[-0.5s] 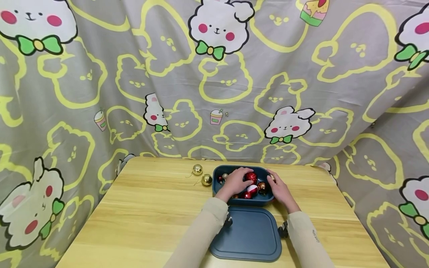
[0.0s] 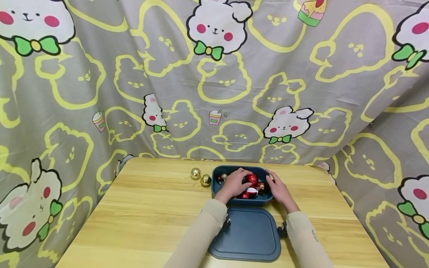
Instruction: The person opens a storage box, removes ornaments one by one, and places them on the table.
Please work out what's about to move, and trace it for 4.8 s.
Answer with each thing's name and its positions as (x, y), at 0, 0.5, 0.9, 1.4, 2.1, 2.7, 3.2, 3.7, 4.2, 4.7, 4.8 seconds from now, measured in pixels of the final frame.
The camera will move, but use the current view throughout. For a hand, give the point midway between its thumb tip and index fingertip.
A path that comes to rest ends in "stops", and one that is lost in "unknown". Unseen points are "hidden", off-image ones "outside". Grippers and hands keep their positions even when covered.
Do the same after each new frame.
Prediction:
large red patterned ball ornament: (252, 179) (252, 181) (252, 183) (253, 177) (250, 169) (235, 167) (219, 166) (206, 168) (193, 169) (184, 170) (184, 171)
left hand: (253, 179) (255, 181) (255, 182) (255, 178) (251, 169) (237, 167) (221, 166) (207, 168) (193, 170) (184, 170) (184, 171)

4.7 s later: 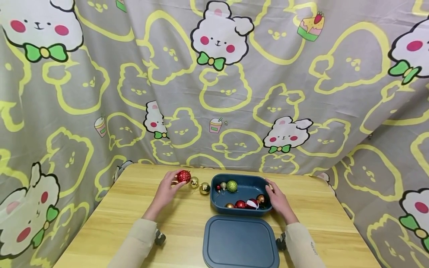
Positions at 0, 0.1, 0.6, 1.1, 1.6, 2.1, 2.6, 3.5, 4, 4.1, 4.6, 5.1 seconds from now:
left hand: (184, 177) (183, 178) (179, 180) (180, 183) (181, 185) (181, 184) (181, 184) (189, 177) (210, 177) (213, 178) (227, 181) (232, 183)

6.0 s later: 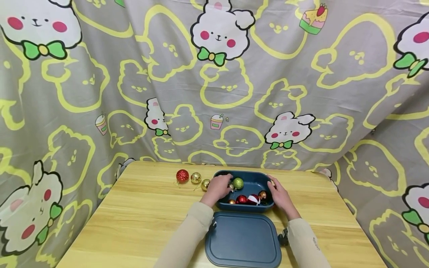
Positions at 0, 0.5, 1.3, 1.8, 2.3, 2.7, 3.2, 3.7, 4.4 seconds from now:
small pale gold glitter ornament: (231, 187) (231, 188) (232, 184) (233, 179) (232, 176) (229, 175) (217, 173) (198, 172) (180, 172)
left hand: (233, 184) (233, 188) (234, 186) (235, 181) (233, 177) (230, 175) (217, 174) (199, 173) (180, 173)

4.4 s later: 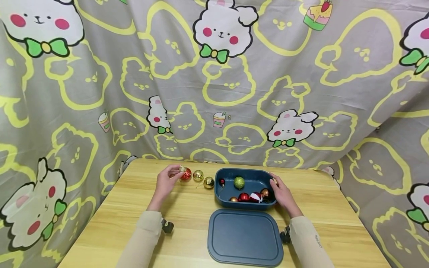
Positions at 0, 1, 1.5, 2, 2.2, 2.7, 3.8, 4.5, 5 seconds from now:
small pale gold glitter ornament: (182, 170) (173, 177) (174, 179) (175, 179) (176, 179) (175, 179) hidden (176, 181) (176, 181)
left hand: (182, 171) (171, 179) (173, 180) (173, 180) (173, 180) (174, 179) (186, 167) (215, 177) (232, 187)

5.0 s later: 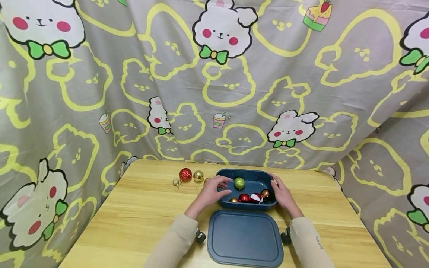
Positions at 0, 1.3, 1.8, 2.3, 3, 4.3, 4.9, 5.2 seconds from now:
small orange ball ornament: (234, 200) (234, 200) (235, 198) (237, 192) (237, 185) (212, 173) (187, 169) (177, 170)
left hand: (232, 187) (239, 201) (239, 200) (241, 194) (238, 186) (213, 173) (186, 169) (176, 170)

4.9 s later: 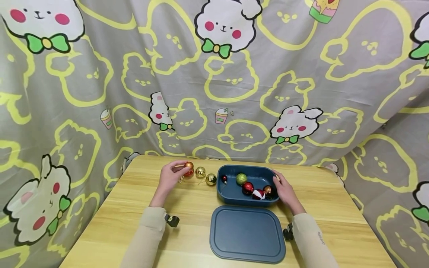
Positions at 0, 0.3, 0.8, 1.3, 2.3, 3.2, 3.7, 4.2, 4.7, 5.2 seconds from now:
small orange ball ornament: (189, 165) (179, 167) (170, 172) (169, 177) (171, 178) stops
left hand: (188, 166) (178, 166) (168, 171) (167, 175) (168, 175) (168, 177) (167, 174) (178, 165) (206, 167) (240, 178)

